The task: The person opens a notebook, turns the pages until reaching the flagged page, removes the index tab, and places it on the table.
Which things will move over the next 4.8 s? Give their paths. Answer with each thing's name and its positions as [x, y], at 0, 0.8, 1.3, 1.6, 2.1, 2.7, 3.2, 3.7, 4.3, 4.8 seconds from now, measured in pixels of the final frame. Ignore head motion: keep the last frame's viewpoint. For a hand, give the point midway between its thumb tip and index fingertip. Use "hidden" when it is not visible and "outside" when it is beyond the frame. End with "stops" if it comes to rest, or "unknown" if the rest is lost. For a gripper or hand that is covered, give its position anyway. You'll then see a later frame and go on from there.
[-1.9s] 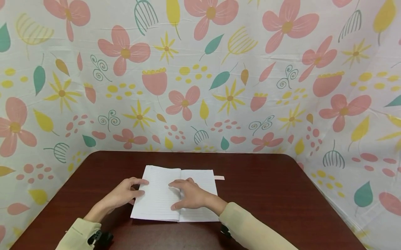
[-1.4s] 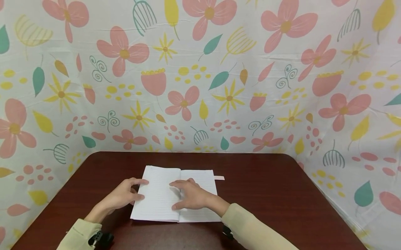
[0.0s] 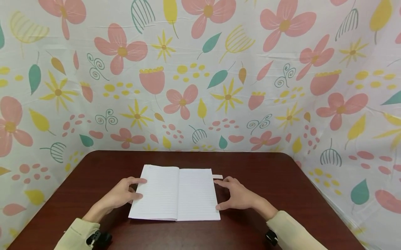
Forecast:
right hand: [221, 194] [220, 195] [220, 195] [218, 195] [211, 194] [200, 191] [193, 185] [194, 184] [190, 183] [184, 182]

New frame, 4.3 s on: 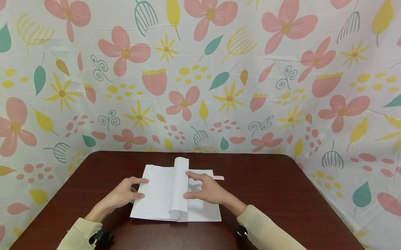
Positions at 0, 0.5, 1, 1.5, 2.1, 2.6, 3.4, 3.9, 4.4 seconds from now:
right hand: [191, 184] [185, 183] [182, 182] [180, 184] [176, 192] [175, 194] [190, 190] [217, 196] [222, 200]

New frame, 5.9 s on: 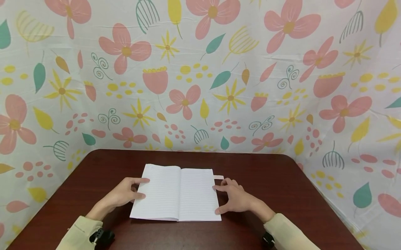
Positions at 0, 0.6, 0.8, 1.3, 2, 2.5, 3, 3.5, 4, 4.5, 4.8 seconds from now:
right hand: [220, 199] [217, 199] [216, 197] [210, 196] [204, 186] [202, 182] [195, 182] [186, 183] [182, 184] [180, 187] [178, 188]

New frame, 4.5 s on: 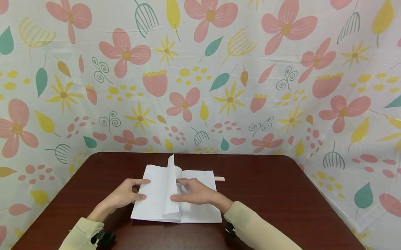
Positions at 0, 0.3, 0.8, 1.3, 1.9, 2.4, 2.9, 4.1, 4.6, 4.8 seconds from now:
right hand: [180, 188] [178, 189] [178, 191] [180, 196] [180, 196] [180, 196] [185, 198] [219, 196] [222, 199] [222, 199]

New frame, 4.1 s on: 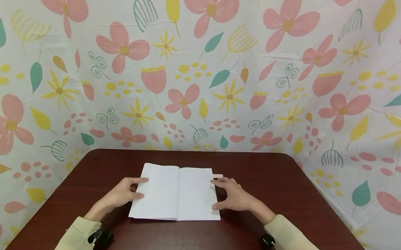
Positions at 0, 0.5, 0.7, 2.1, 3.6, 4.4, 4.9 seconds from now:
right hand: [217, 194] [221, 197] [221, 197] [217, 198] [192, 187] [182, 187] [179, 190]

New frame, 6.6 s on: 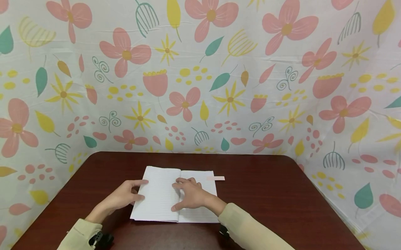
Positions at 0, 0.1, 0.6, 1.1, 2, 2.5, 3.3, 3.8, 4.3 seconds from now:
pink index tab: [216, 178] [216, 178] [216, 178] [216, 178] [215, 178] [215, 178] [215, 178] [225, 177] [237, 180]
left hand: [153, 191] [153, 191] [157, 192] [179, 188] [195, 196] stops
right hand: [178, 198] [178, 198] [181, 196] [204, 180] [221, 177] [221, 177] [221, 178] [233, 176] [242, 179]

